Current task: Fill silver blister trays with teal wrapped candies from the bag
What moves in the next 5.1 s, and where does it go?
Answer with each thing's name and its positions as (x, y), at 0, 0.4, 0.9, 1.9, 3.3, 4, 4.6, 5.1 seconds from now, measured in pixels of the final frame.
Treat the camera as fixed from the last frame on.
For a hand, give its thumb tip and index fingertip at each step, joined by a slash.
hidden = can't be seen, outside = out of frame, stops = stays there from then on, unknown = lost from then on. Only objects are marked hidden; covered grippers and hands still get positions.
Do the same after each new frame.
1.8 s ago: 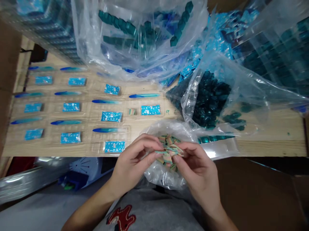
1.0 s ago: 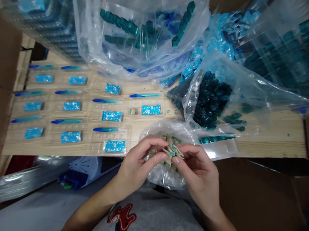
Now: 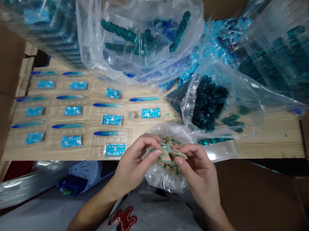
stack of teal and tan wrapped candies: (169, 152) (168, 154) (175, 158) (176, 158) (168, 158) (77, 145) (92, 148) (94, 150)
left hand: (160, 151)/(161, 150) (155, 141)/(153, 133) (171, 163)/(172, 153) (163, 160)/(172, 154) (162, 158)/(165, 152) (84, 145)/(86, 146) (91, 149)/(94, 150) (93, 145)/(94, 142)
right hand: (174, 157)/(179, 153) (170, 161)/(177, 161) (174, 157)/(175, 155) (178, 158)/(183, 137) (170, 162)/(169, 154) unknown

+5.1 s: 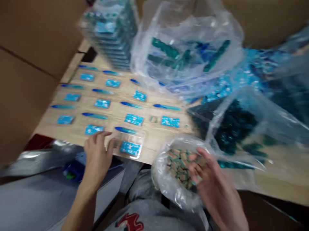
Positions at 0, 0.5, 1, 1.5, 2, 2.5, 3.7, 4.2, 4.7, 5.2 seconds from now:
stack of teal and tan wrapped candies: (200, 164) (238, 178) (233, 182) (232, 179) (263, 179) (272, 188) (265, 191) (268, 197) (250, 196) (241, 190)
left hand: (116, 140)/(117, 137) (196, 181)/(198, 179) (187, 176)/(189, 177) (192, 171)/(197, 170) (187, 163)/(187, 160) (192, 174)/(191, 177) (184, 167)/(184, 164) (190, 167)/(193, 166) (197, 176)/(205, 177) (197, 186)/(205, 173)
right hand: (213, 162)/(199, 151) (218, 166)/(202, 151) (215, 170)/(194, 158) (200, 176)/(197, 160) (232, 175)/(234, 170) (234, 182)/(239, 176) (234, 183)/(241, 179) (227, 184)/(234, 179) (206, 181)/(214, 178) (200, 178)/(211, 174)

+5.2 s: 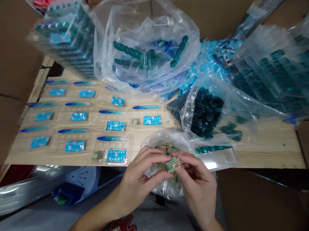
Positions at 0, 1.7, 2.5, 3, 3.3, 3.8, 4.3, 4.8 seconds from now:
stack of teal and tan wrapped candies: (173, 164) hidden hidden (97, 126) stops
stack of teal and tan wrapped candies: hidden hidden (184, 155) (189, 156) (190, 159) (171, 165) stops
left hand: (170, 172)/(174, 159) (100, 123)/(97, 119) (116, 131)/(121, 127) (178, 156)/(181, 152) (181, 155)/(183, 154) (167, 164)/(167, 160) (165, 165)/(174, 160) (163, 164)/(169, 158)

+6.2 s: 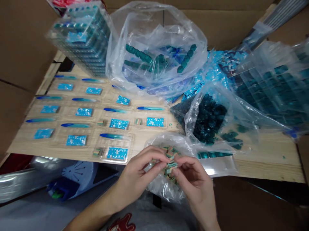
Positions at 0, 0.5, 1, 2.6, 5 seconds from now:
stack of teal and tan wrapped candies: (171, 166) (172, 166) (173, 166) hidden (108, 97)
left hand: (165, 163)/(170, 163) (168, 169)/(175, 164) (170, 172)/(170, 164) (110, 92)/(108, 91) (175, 170)/(179, 174)
right hand: (173, 168)/(175, 164) (174, 168)/(174, 159) (174, 168)/(178, 159) (182, 163)/(185, 148) (183, 168)/(181, 155)

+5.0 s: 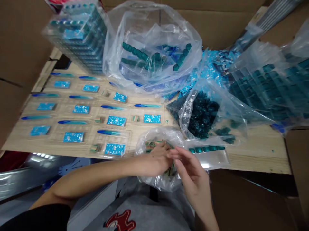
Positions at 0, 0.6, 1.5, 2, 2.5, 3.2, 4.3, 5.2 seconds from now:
stack of teal and tan wrapped candies: hidden (167, 159) (167, 156) (164, 156) (169, 156) (165, 157) (156, 151) (164, 156)
left hand: (171, 163)/(174, 167) (163, 162)/(164, 163) (155, 154)/(159, 154) (156, 152)/(153, 152) (158, 153)/(159, 151) (159, 153)/(156, 151) (152, 147)/(153, 145) (157, 151)/(159, 151)
right hand: (177, 160)/(175, 148) (168, 166)/(165, 148) (173, 158)/(172, 152) (164, 160)/(166, 155) (170, 160)/(173, 153) (167, 162)/(169, 154) (163, 168)/(157, 167) (168, 159)/(170, 160)

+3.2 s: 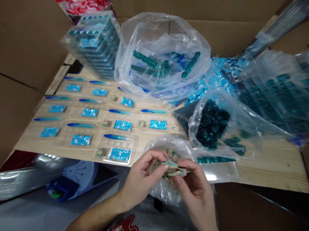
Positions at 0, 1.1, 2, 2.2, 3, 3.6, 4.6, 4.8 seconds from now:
stack of teal and tan wrapped candies: (174, 169) (164, 161) (173, 168) (176, 167) (171, 169) (173, 169) (174, 171) (173, 175)
left hand: (168, 164)/(164, 162) (160, 157)/(160, 154) (166, 162)/(167, 161) (166, 166)/(170, 167) (164, 170)/(171, 170) (169, 168)/(174, 168) (168, 177)/(179, 171) (166, 178)/(175, 178)
right hand: (176, 174)/(178, 166) (171, 180)/(164, 178) (177, 171)/(180, 173) (178, 169)/(184, 172) (176, 173)/(174, 170) (179, 174)/(174, 162) (178, 174)/(176, 170) (173, 174)/(174, 168)

